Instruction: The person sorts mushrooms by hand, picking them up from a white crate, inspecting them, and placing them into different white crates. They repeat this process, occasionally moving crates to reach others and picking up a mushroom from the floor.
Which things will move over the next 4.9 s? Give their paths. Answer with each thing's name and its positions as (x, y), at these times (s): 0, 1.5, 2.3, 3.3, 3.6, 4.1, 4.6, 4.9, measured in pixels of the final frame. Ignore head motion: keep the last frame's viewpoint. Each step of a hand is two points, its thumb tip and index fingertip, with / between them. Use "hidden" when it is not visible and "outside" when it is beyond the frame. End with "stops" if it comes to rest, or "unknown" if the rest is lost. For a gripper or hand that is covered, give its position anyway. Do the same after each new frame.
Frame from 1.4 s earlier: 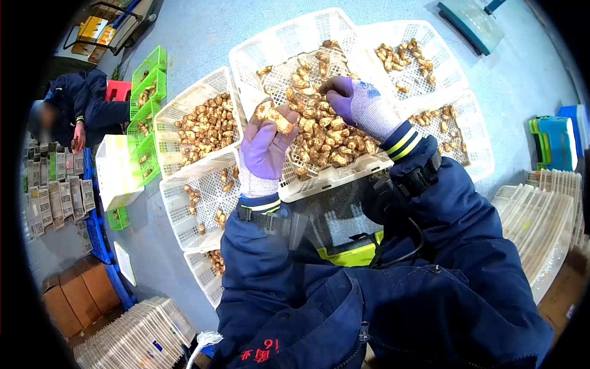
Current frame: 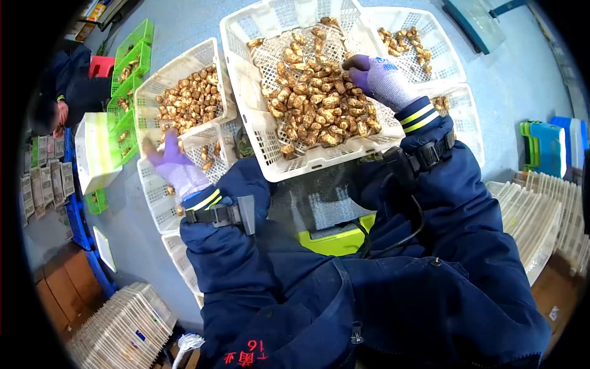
handful of brown mushrooms: hidden (219, 127) (279, 136) (285, 132) (272, 129) (285, 121) (293, 136) (287, 133)
left hand: (175, 130)/(156, 129) (213, 104)/(224, 97) (270, 108)/(286, 113) (287, 115)/(298, 111) (264, 109)/(275, 104) (279, 105)/(298, 104) (303, 124)/(307, 126) (295, 116)/(304, 114)
right hand: (353, 71)/(347, 65) (328, 118)/(322, 119) (275, 84)/(278, 77) (278, 73)/(282, 69) (277, 75)/(280, 68) (324, 85)/(311, 76) (331, 44)/(327, 42) (345, 46)/(340, 47)

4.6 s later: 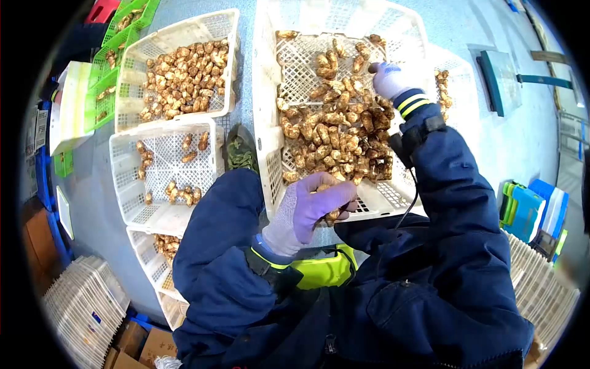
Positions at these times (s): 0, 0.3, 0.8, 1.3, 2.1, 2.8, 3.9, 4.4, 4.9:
handful of brown mushrooms: (330, 205) (326, 204) (311, 194) (318, 187) (395, 191) (458, 212) hidden hidden hidden
small brown mushroom: hidden hidden hidden hidden (495, 197) (478, 220) hidden hidden hidden
left hand: (348, 198)/(347, 195) (346, 193)/(348, 180) (317, 163)/(313, 144) (326, 170)/(334, 154) (397, 155)/(416, 160) (464, 220)/(461, 188) (208, 120)/(245, 99) (200, 123)/(239, 99) (197, 123)/(237, 98)
right hand: (379, 74)/(373, 68) (390, 79)/(381, 76) (384, 83)/(381, 73) (365, 94)/(372, 89) (506, 209)/(494, 176) (484, 221)/(482, 210) (331, 123)/(315, 113) (365, 137)/(354, 128) (347, 131)/(342, 119)

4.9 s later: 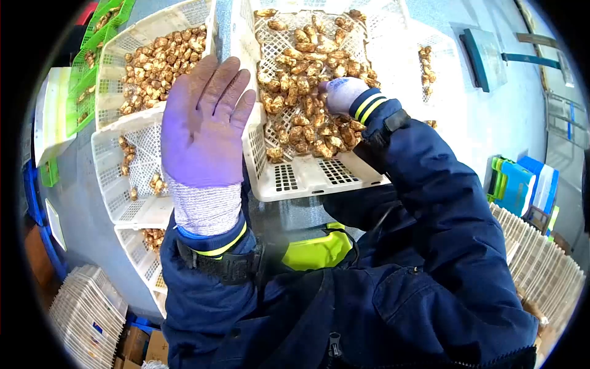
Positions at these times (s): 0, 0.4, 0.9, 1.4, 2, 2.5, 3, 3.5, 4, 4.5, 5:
large pale-stemmed mushroom: hidden hidden (236, 129) (224, 127) (229, 125) (274, 124) (317, 125) (334, 123) (353, 121) (372, 120) (364, 109)
brown-capped mushroom: hidden hidden hidden hidden (335, 100) (388, 131) (437, 144) hidden hidden hidden hidden
left hand: (174, 84)/(215, 62) (252, 99)/(253, 66) (242, 97)/(246, 61) (203, 90)/(222, 67) (218, 89)/(229, 68) (389, 142)/(381, 128) (288, 66)/(331, 76) (264, 78)/(307, 73) (349, 113)/(351, 94) (360, 120)/(372, 93) (361, 131)/(351, 90)
right hand: (330, 102)/(324, 91) (353, 75)/(333, 68) (328, 110)/(330, 104) (326, 103)/(321, 94) (342, 101)/(338, 89) (397, 141)/(389, 110) (447, 141)/(435, 125) (347, 128)/(335, 117) (348, 144)/(351, 104) (438, 122)/(429, 101) (415, 125)/(406, 104)

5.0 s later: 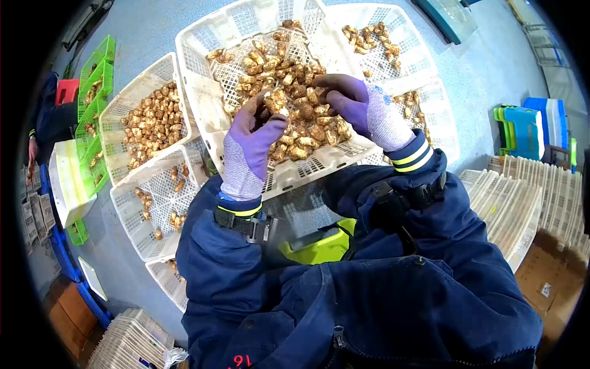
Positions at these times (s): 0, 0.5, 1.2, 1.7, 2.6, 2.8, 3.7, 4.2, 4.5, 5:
large pale-stemmed mushroom: (276, 104) (287, 113) (297, 118) (292, 116) (289, 114) (288, 113) (155, 115) hidden hidden hidden
left hand: (280, 122)/(266, 94) (297, 128)/(276, 99) (271, 115)/(292, 111) (264, 107)/(293, 112) (275, 120)/(281, 106) (274, 122)/(280, 107) (157, 124)/(179, 109) (173, 124)/(190, 104) (152, 137)/(171, 116) (204, 129)/(199, 117)
right hand: (330, 97)/(321, 82) (306, 118)/(289, 93) (312, 114)/(299, 99) (308, 111)/(298, 100) (327, 80)/(310, 81) (327, 82)/(312, 80) (326, 83)/(314, 83) (301, 135)/(288, 132) (282, 145)/(280, 139) (256, 110)/(251, 107)

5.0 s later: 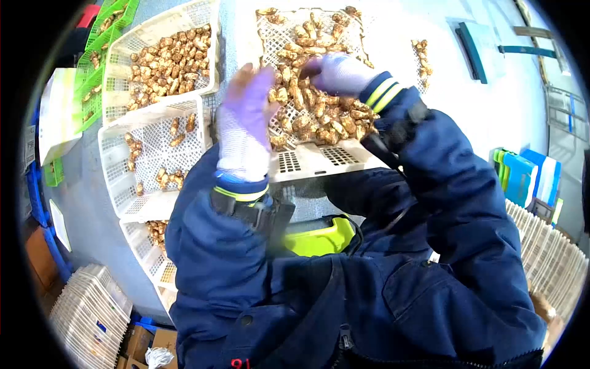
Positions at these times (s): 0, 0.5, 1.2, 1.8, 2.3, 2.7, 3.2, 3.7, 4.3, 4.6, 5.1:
pair of plump pale mushrooms: hidden hidden hidden hidden hidden hidden hidden (275, 99) (296, 111) (298, 120) (294, 112)
left hand: (266, 81)/(255, 65) (175, 62)/(194, 41) (368, 216)/(363, 214) (377, 203)/(361, 206) (369, 180)/(359, 179) (340, 112)/(344, 113) (277, 77)/(273, 85) (290, 83)/(294, 80) (288, 82)/(287, 63) (311, 103)/(315, 91) (313, 110)/(307, 88)
right hand: (313, 82)/(304, 77) (310, 137)/(305, 128) (277, 110)/(282, 94) (336, 76)/(331, 73) (325, 61)/(315, 56) (313, 51)/(324, 43) (305, 60)/(299, 60) (290, 54)/(291, 47) (310, 7)/(307, 1) (294, 31)/(287, 23) (321, 9)/(315, 2)

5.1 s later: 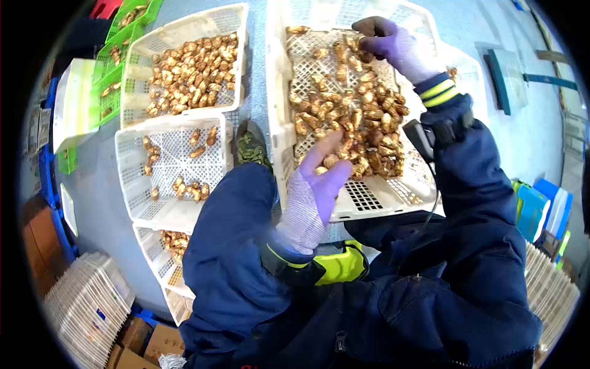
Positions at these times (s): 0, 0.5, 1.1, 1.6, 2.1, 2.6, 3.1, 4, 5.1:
pair of plump pale mushrooms: (326, 167) (342, 179) (365, 205) (341, 183) (362, 182) (408, 188) (399, 171) hidden hidden
left hand: (347, 169)/(341, 140) (344, 151)/(346, 118) (383, 195)/(388, 170) (308, 135)/(363, 141) (321, 133)/(382, 127) (391, 142)/(429, 143) (395, 167)/(405, 144) (342, 134)/(355, 125) (307, 128)/(304, 112)
right hand: (362, 41)/(354, 30) (386, 92)/(382, 82) (386, 98)/(376, 87) (336, 76)/(343, 67) (454, 151)/(426, 132) (468, 216)/(471, 187) (419, 173)/(408, 148) (430, 157)/(419, 144) (351, 120)/(353, 116)

